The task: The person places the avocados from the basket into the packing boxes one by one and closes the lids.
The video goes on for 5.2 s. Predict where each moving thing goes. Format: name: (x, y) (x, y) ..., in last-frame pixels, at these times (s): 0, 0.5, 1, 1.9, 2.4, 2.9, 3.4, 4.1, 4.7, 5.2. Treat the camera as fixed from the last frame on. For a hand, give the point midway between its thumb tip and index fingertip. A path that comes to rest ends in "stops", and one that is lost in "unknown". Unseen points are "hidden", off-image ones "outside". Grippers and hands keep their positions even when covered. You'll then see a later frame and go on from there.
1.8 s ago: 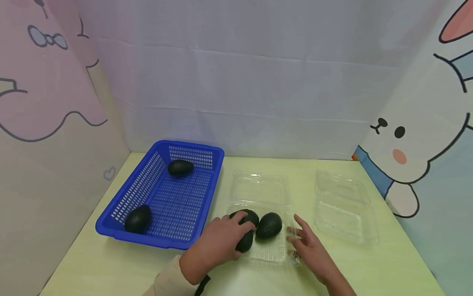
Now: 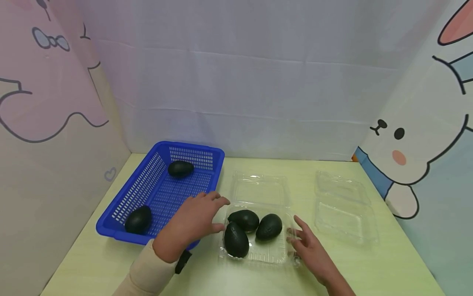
left hand: (225, 216) (235, 208) (240, 201) (249, 194) (246, 194) (243, 194) (245, 194) (245, 189) (246, 186) (239, 184)
right hand: (290, 227) (290, 226) (291, 221) (293, 205) (291, 201) (288, 200) (286, 201) (287, 200) (294, 195) (296, 195)

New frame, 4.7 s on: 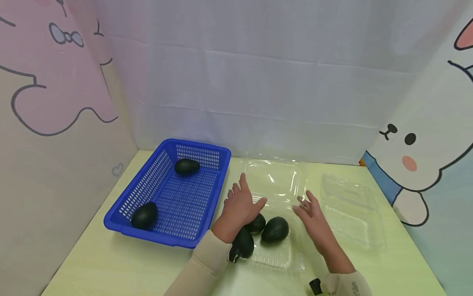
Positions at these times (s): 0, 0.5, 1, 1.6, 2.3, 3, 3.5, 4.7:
clear plastic clamshell box: (269, 218) (270, 218) (270, 222) (269, 226) (269, 230) (270, 232) stops
left hand: (252, 186) (246, 184) (242, 184) (244, 194) (241, 207) (242, 225) (244, 232) (236, 227)
right hand: (301, 198) (302, 197) (306, 199) (309, 209) (306, 222) (302, 230) (302, 236) (306, 239)

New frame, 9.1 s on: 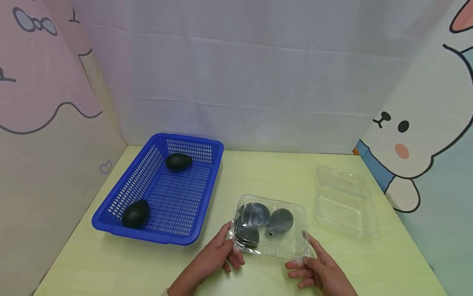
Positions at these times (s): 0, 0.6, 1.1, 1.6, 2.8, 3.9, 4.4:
dark green avocado: (248, 235) (248, 235) (247, 234) (247, 227) (244, 200) stops
clear plastic clamshell box: (271, 227) (271, 227) (270, 227) (269, 220) (263, 192) stops
left hand: (234, 229) (234, 230) (233, 229) (234, 226) (232, 208) (233, 209) (234, 216)
right hand: (303, 246) (303, 246) (303, 245) (303, 239) (295, 210) (295, 209) (303, 219)

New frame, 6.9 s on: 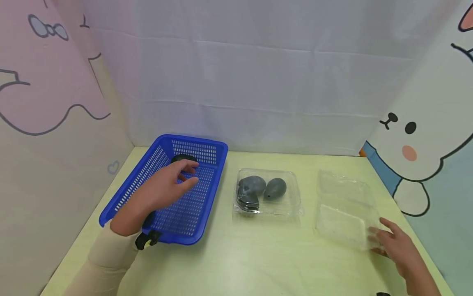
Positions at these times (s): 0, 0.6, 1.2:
clear plastic clamshell box: (347, 210) (342, 219) (336, 227)
left hand: (196, 173) (189, 160) (192, 160)
right hand: (378, 223) (372, 234) (366, 246)

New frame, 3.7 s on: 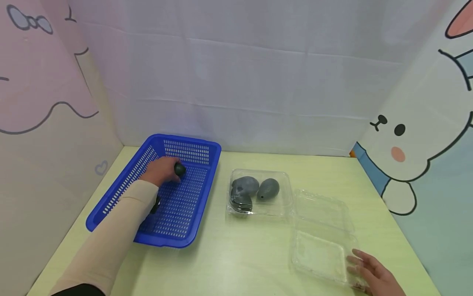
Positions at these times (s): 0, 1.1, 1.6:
dark green avocado: (176, 169) (198, 153) (213, 157)
left hand: (178, 173) (202, 155) (217, 159)

